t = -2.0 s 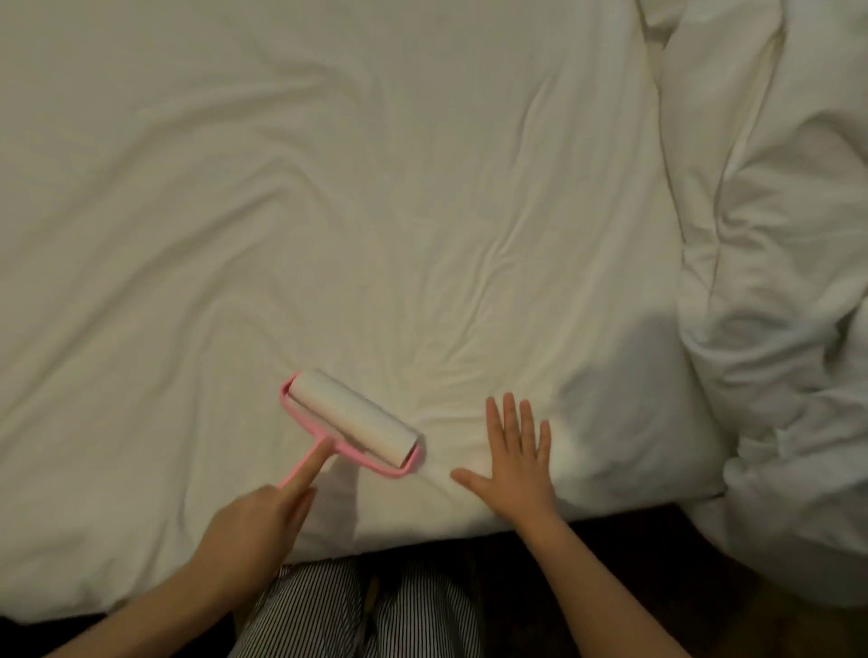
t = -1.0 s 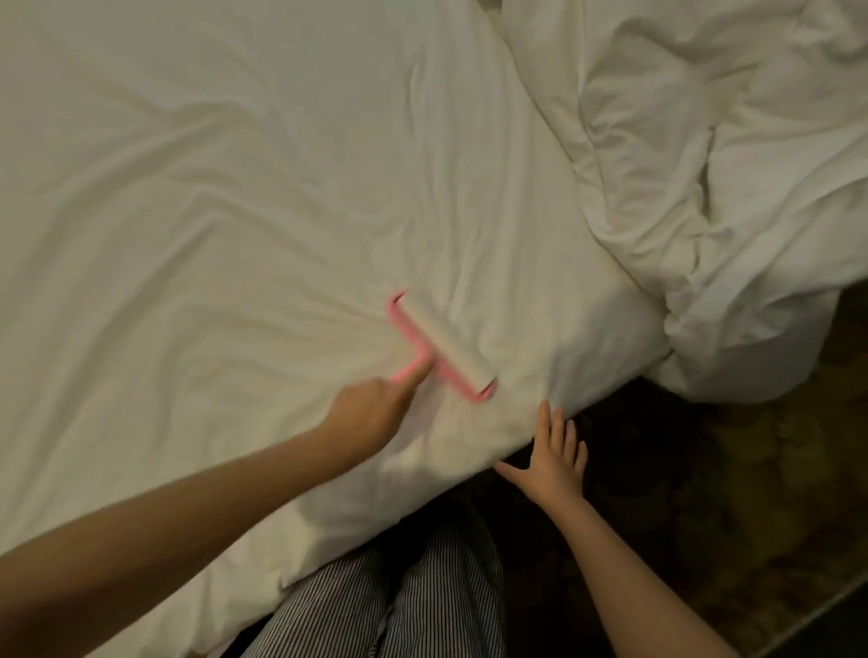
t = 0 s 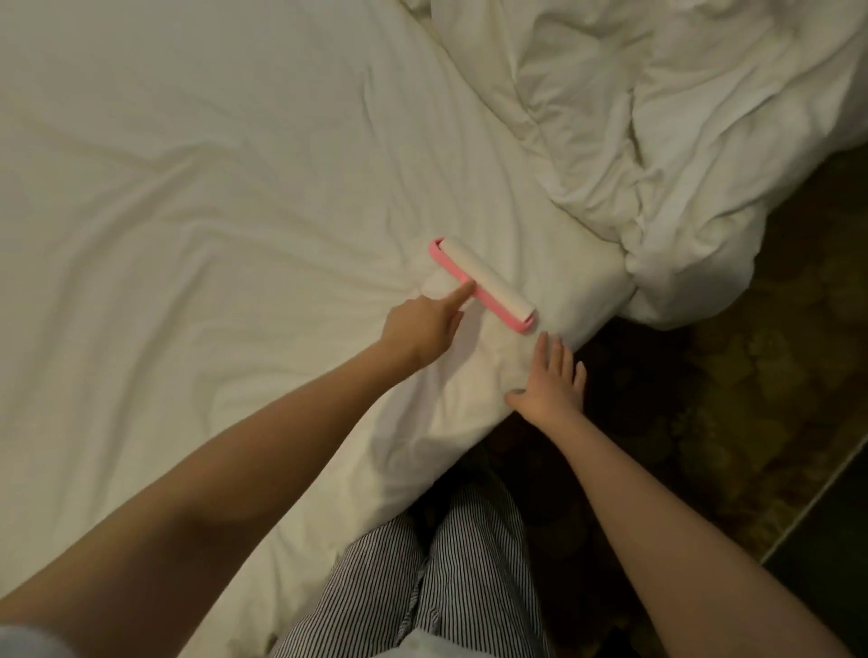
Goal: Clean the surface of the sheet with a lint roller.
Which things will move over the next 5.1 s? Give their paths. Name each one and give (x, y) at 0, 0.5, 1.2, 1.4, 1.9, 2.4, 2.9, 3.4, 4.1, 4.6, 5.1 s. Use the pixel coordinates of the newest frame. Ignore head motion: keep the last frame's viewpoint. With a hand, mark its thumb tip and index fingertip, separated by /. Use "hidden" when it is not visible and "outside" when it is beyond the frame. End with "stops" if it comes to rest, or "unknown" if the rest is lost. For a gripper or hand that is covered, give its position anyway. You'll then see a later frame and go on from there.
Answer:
large pink lint roller: (481, 286) (696, 211) outside outside outside outside outside outside outside outside outside
left hand: (459, 305)/(471, 269) (642, 276)/(618, 195) outside outside outside outside outside outside outside outside outside
right hand: (505, 386)/(547, 330) (676, 258)/(624, 278) outside outside outside outside outside outside outside outside outside

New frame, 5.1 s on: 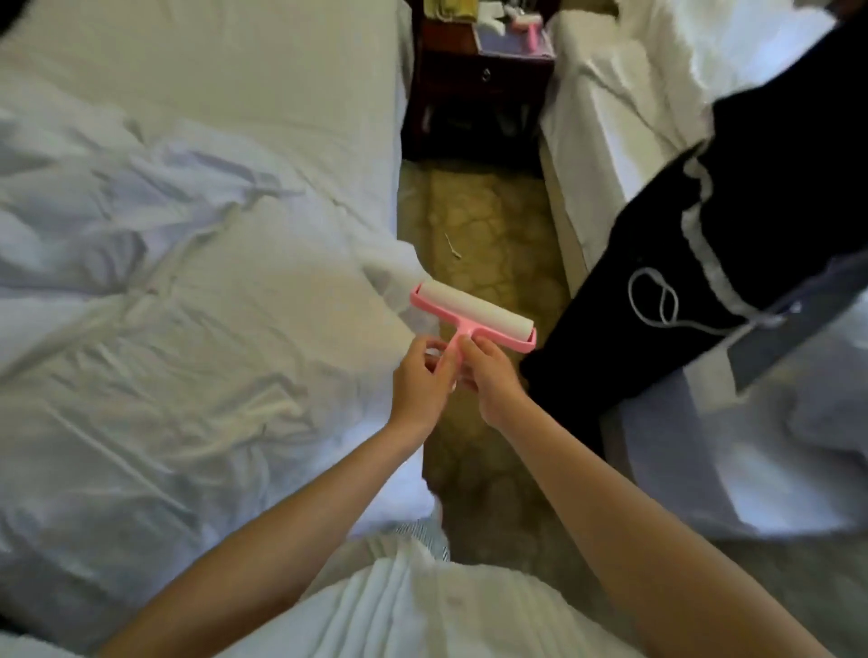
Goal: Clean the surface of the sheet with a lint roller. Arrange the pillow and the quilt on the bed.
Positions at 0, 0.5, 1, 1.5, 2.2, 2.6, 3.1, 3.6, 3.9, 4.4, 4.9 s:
large pink lint roller: (472, 320) (479, 120) outside outside (447, 23) (447, 26) (450, 11) (450, 11) hidden hidden hidden
left hand: (457, 341)/(449, 342) (476, 119)/(471, 129) outside/(476, 2) outside (446, 36)/(445, 39) (448, 32)/(441, 39) outside outside outside (186, 104)/(185, 124) (178, 379)/(207, 424)
right hand: (458, 334)/(452, 336) (469, 130)/(463, 135) (477, 7)/(473, 11) outside (447, 35)/(446, 33) (448, 42)/(449, 48) outside outside outside (175, 42)/(174, 45) (135, 296)/(101, 305)

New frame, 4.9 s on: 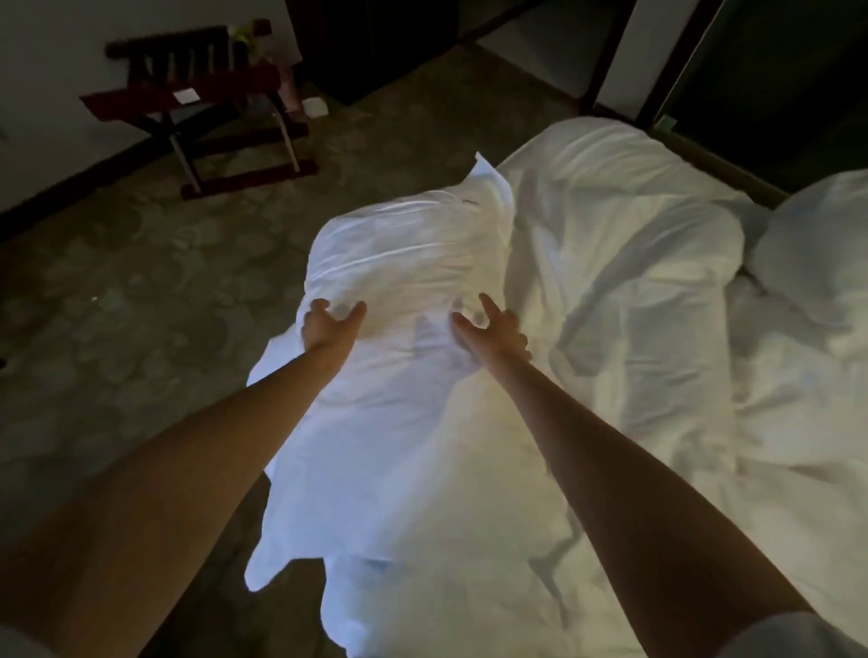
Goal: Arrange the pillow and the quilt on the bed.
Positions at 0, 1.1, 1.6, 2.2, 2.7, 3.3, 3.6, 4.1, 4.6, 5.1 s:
white pillow: (414, 393) (664, 566) outside outside outside outside outside outside outside outside
left hand: (365, 303)/(330, 306) (697, 419)/(606, 388) outside outside outside outside outside outside outside outside
right hand: (454, 312)/(481, 296) outside outside unknown

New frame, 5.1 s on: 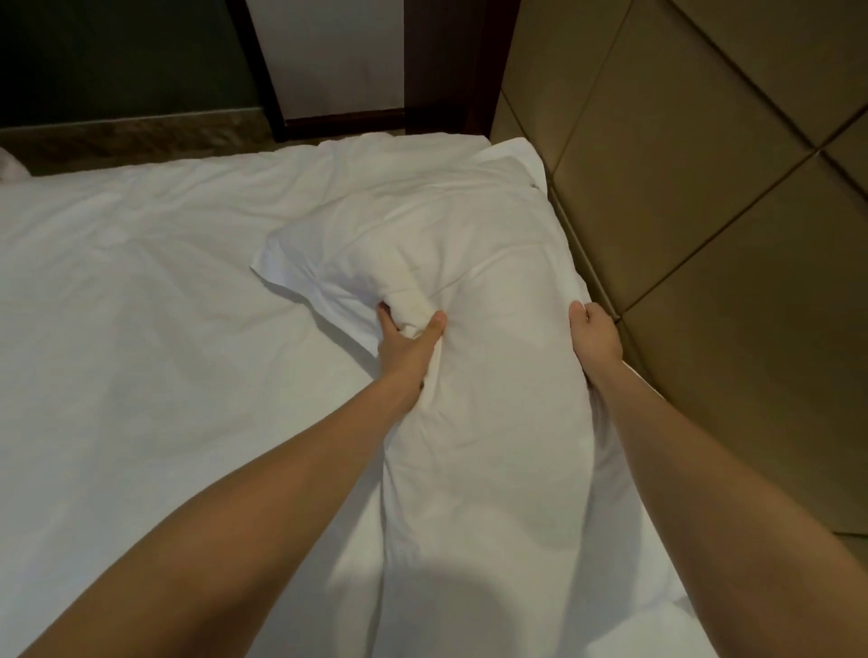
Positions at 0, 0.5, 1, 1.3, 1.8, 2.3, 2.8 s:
white pillow: (488, 380) (502, 405) (516, 433) stops
left hand: (443, 307)/(381, 296) (440, 307)/(382, 308) (234, 414)/(242, 429) outside outside outside outside
right hand: (578, 302)/(569, 324) (610, 322)/(625, 310) (349, 394)/(375, 366) outside outside outside outside

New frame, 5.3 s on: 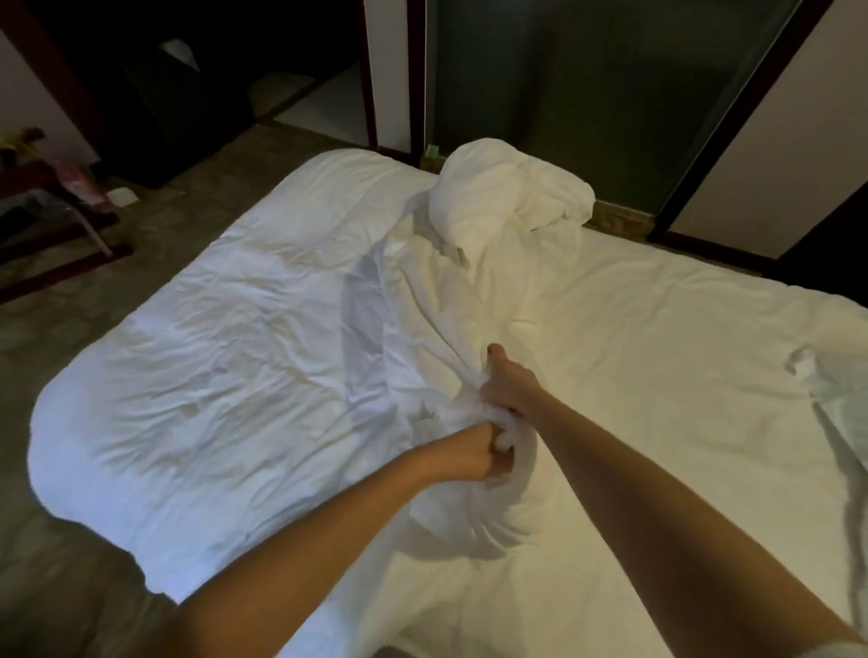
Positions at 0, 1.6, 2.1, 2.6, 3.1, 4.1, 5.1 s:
white quilt: (393, 353) (551, 381) (594, 399) outside (856, 483) (829, 500) outside
right hand: (474, 389)/(488, 352) (716, 489)/(706, 474) (802, 516)/(785, 521) outside outside outside outside

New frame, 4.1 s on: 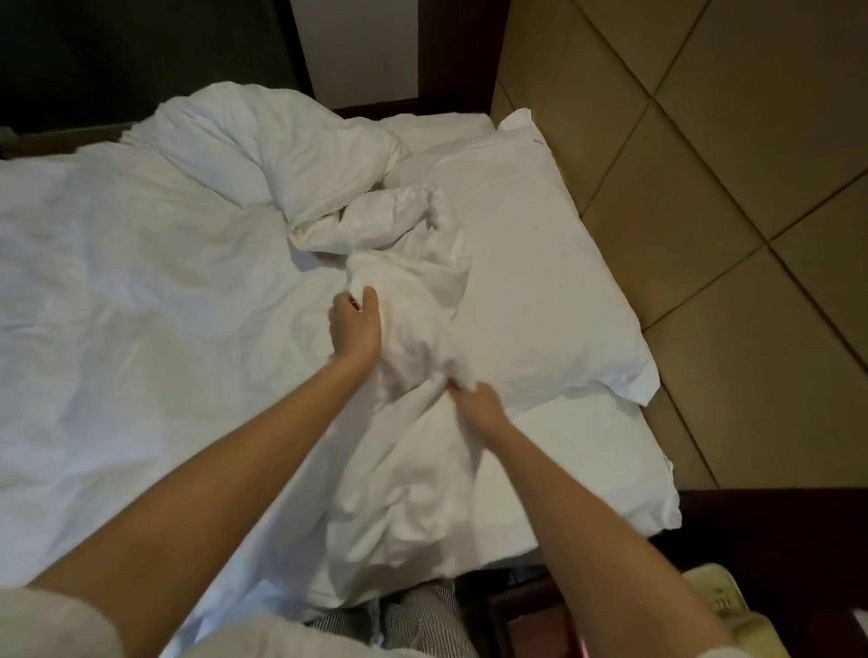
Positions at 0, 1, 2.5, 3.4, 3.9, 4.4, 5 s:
white quilt: (231, 332) (312, 433) (381, 390) (316, 258) (351, 237) (366, 226) (414, 264)
left hand: (367, 289)/(357, 302) (605, 467)/(603, 452) (541, 422)/(529, 407) (442, 234)/(446, 250) (408, 170)/(409, 167) (490, 215)/(490, 201) (541, 257)/(533, 259)
right hand: (443, 380)/(445, 386) (644, 557)/(639, 560) (543, 433)/(573, 412) (470, 254)/(495, 230) (470, 216)/(468, 223) (519, 285)/(527, 283) (537, 350)/(539, 353)

